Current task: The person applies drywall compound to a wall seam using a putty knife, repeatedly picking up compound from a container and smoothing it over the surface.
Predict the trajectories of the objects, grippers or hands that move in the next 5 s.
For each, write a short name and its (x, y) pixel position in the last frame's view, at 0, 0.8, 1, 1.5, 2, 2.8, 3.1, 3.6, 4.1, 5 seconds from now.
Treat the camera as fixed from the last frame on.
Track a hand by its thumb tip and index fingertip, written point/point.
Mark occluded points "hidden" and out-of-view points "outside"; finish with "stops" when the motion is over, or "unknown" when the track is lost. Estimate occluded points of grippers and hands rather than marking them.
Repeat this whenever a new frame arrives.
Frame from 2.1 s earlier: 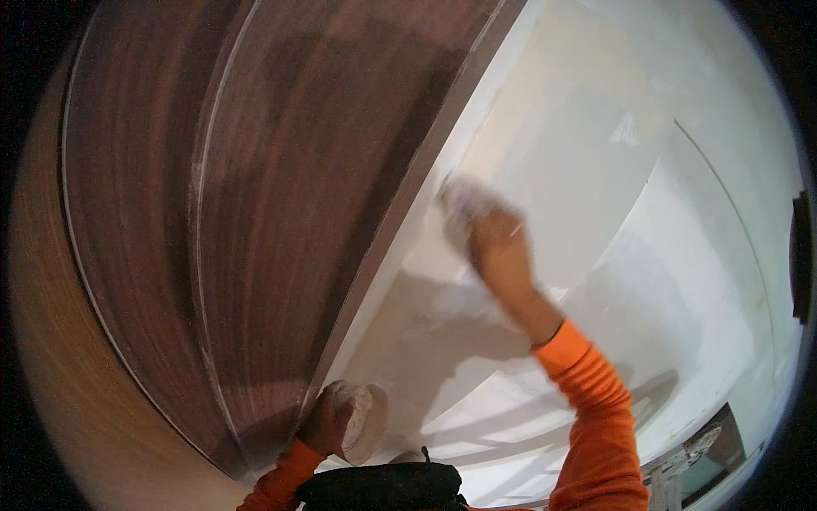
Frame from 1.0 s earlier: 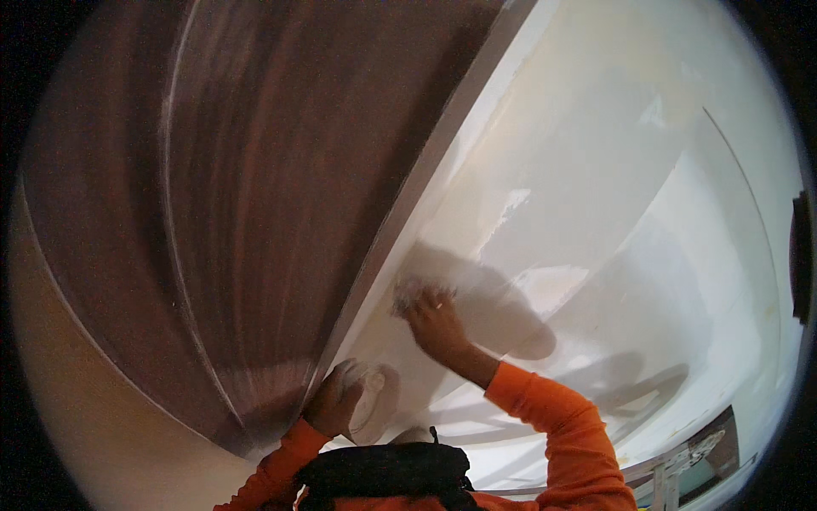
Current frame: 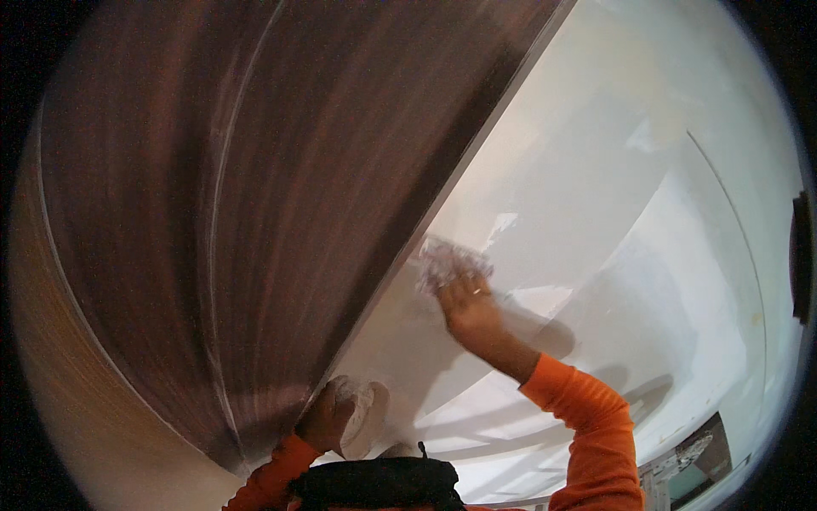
wide purple putty knife: (449, 267) (474, 211) (410, 328) (549, 109) (585, 64) (392, 356) (466, 303) (469, 241) (455, 268) (517, 186)
right hand: (456, 287)/(443, 257) (464, 247)/(458, 216) (412, 346)/(399, 324) (548, 146)/(539, 119) (591, 96)/(589, 77) (403, 370)/(391, 351) (493, 306)/(477, 286) (466, 278)/(452, 250) (452, 303)/(438, 272) (512, 228)/(497, 189)

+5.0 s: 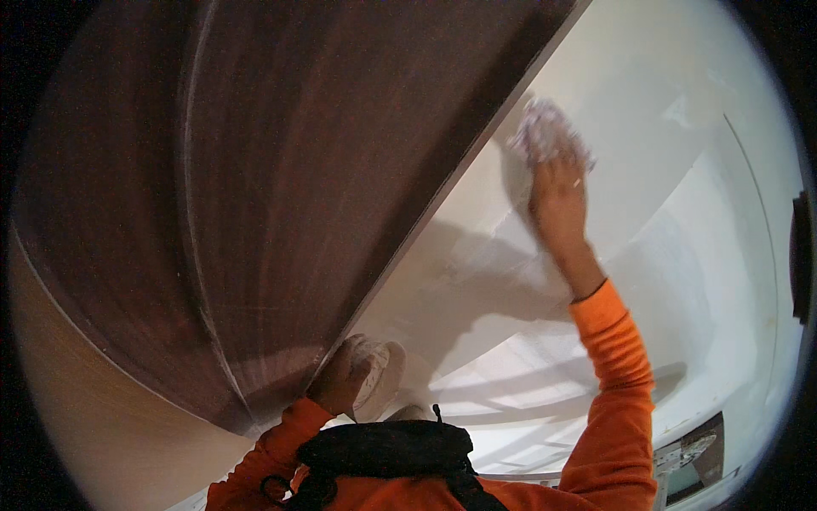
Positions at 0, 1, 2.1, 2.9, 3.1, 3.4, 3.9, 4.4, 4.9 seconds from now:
wide purple putty knife: (548, 135) (497, 193) (418, 294) (561, 103) (472, 228) (455, 293) (457, 274) (443, 203) (490, 155)
round tub of drywall compound: (369, 374) (369, 377) (373, 377) (372, 376) (370, 374) (370, 374) (370, 369) (352, 334) (351, 338)
left hand: (369, 361)/(361, 337) (371, 365)/(364, 344) (372, 362)/(365, 341) (369, 361)/(363, 341) (372, 362)/(367, 341) (373, 363)/(365, 342) (372, 352)/(362, 330) (351, 311)/(338, 294) (350, 313)/(339, 296)
right hand: (541, 179)/(528, 136) (498, 230)/(477, 196) (420, 322)/(404, 301) (562, 133)/(557, 108) (469, 258)/(453, 237) (457, 316)/(452, 288) (480, 292)/(462, 277) (466, 224)/(451, 214) (506, 189)/(498, 163)

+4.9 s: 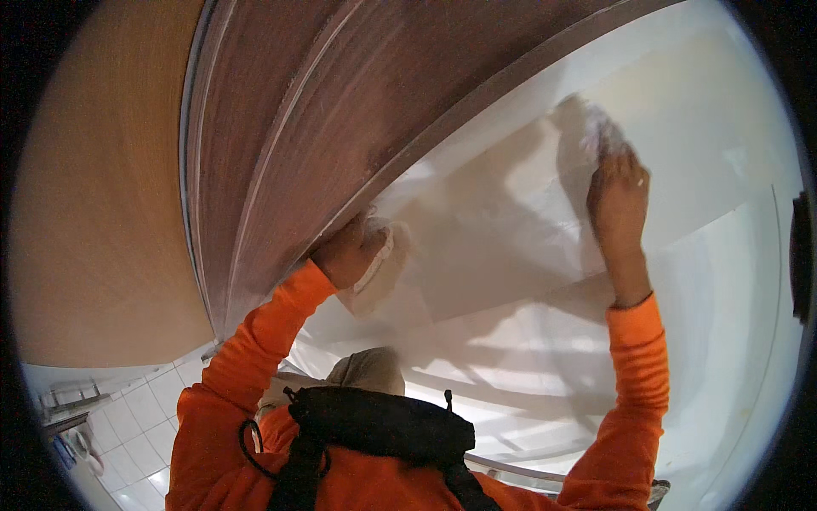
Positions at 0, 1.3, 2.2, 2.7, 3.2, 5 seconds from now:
wide purple putty knife: (603, 135) (580, 147) (474, 254) (625, 152) (574, 153) (608, 157)
round tub of drywall compound: (371, 266) (376, 286) (382, 301) (368, 281) (376, 292) (385, 294)
left hand: (381, 237)/(374, 214) (380, 258)/(385, 246) (397, 255)/(395, 255) (383, 239)/(377, 238) (385, 257)/(389, 248) (404, 255)/(394, 236)
right hand: (604, 176)/(607, 147) (563, 174)/(567, 138) (478, 284)/(476, 250) (620, 183)/(624, 152) (550, 169)/(561, 142) (594, 186)/(595, 147)

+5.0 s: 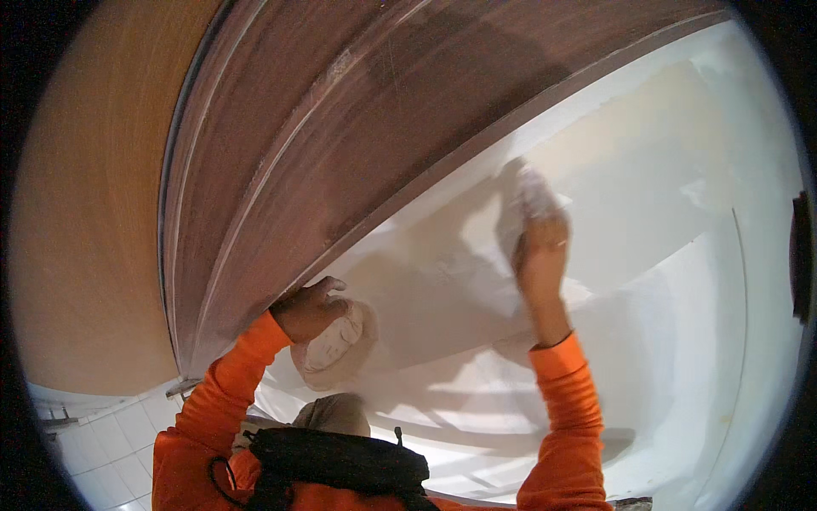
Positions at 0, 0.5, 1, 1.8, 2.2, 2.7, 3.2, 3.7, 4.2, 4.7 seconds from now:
wide purple putty knife: (536, 198) (593, 150) (421, 271) (522, 206) (513, 197) (377, 300) (493, 322) (493, 333) (509, 332) (599, 116)
round tub of drywall compound: (332, 342) (338, 338) (336, 337) (334, 337) (339, 337) (342, 357) (335, 346) (318, 330) (343, 324) (246, 296)
left hand: (347, 306)/(339, 289) (351, 315)/(352, 288) (352, 304)/(345, 284) (349, 304)/(342, 285) (350, 305)/(343, 286) (358, 315)/(351, 309) (346, 303)/(344, 301) (329, 296)/(322, 287) (353, 289)/(356, 282) (233, 256)/(252, 249)
right hand: (524, 227)/(522, 190) (584, 168)/(581, 135) (419, 287)/(415, 262) (523, 241)/(515, 204) (506, 223)/(502, 190) (364, 329)/(361, 302) (494, 336)/(496, 309) (516, 347)/(506, 322) (536, 352)/(529, 332) (630, 187)/(626, 129)

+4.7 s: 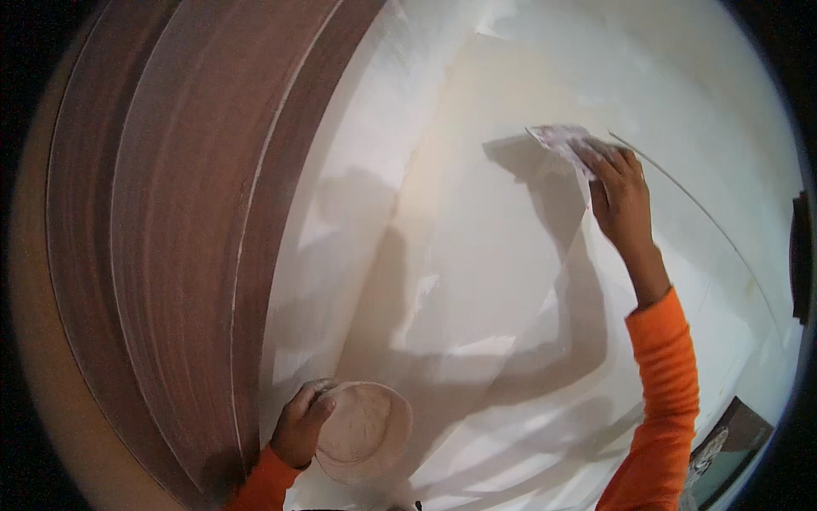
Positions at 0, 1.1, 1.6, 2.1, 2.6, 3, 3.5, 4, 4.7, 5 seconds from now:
wide purple putty knife: (564, 144) (601, 132) (631, 134) (575, 118) (646, 155) (672, 156) (654, 175) (708, 199) (616, 138) (591, 103)
round tub of drywall compound: (360, 429) (452, 469) (439, 464) (451, 462) (377, 470) (377, 488) (413, 486) (397, 510) (333, 483) (255, 422)
left hand: (331, 399)/(335, 387) (426, 464)/(414, 443) (402, 449)/(402, 427) (421, 458)/(417, 433) (326, 455)/(331, 429) (325, 473)/(324, 444) (374, 470)/(367, 447) (360, 494)/(352, 469) (285, 460)/(283, 438) (214, 387)/(223, 375)
right hand: (600, 175)/(584, 144) (625, 162)/(617, 151) (655, 151)/(640, 135) (601, 126)/(586, 117) (668, 168)/(654, 159) (697, 170)/(685, 161) (681, 194)/(668, 176) (724, 215)/(713, 194) (652, 152)/(627, 142) (624, 123)/(597, 102)

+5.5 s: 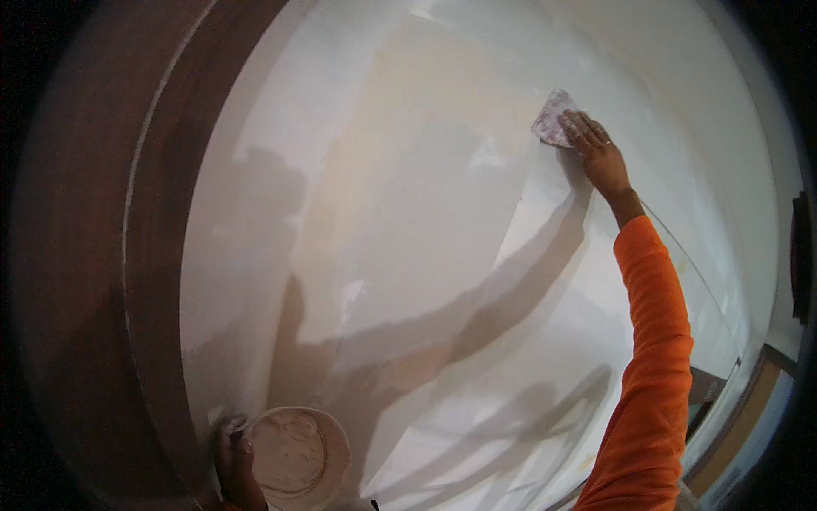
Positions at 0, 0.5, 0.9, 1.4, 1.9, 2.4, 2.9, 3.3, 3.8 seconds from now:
wide purple putty knife: (557, 119) (500, 112) (590, 163) (582, 179) (583, 189) (587, 193) (564, 256) (535, 307) (536, 313)
round tub of drywall compound: (295, 457) (288, 491) (366, 447) (397, 402) (414, 398) (414, 416) (370, 358) (384, 349) (313, 324)
left hand: (248, 443)/(245, 422) (229, 477)/(221, 454) (330, 443)/(315, 418) (361, 396)/(346, 383) (382, 384)/(367, 375) (375, 412)/(362, 401) (328, 339)/(329, 336) (345, 322)/(360, 324) (276, 294)/(293, 293)
right hand: (587, 146)/(566, 123) (541, 142)/(517, 124) (610, 176)/(597, 164) (601, 194)/(591, 188) (602, 199)/(594, 194) (607, 207)/(597, 200) (581, 268)/(570, 261) (551, 319)/(543, 309) (553, 320)/(540, 313)

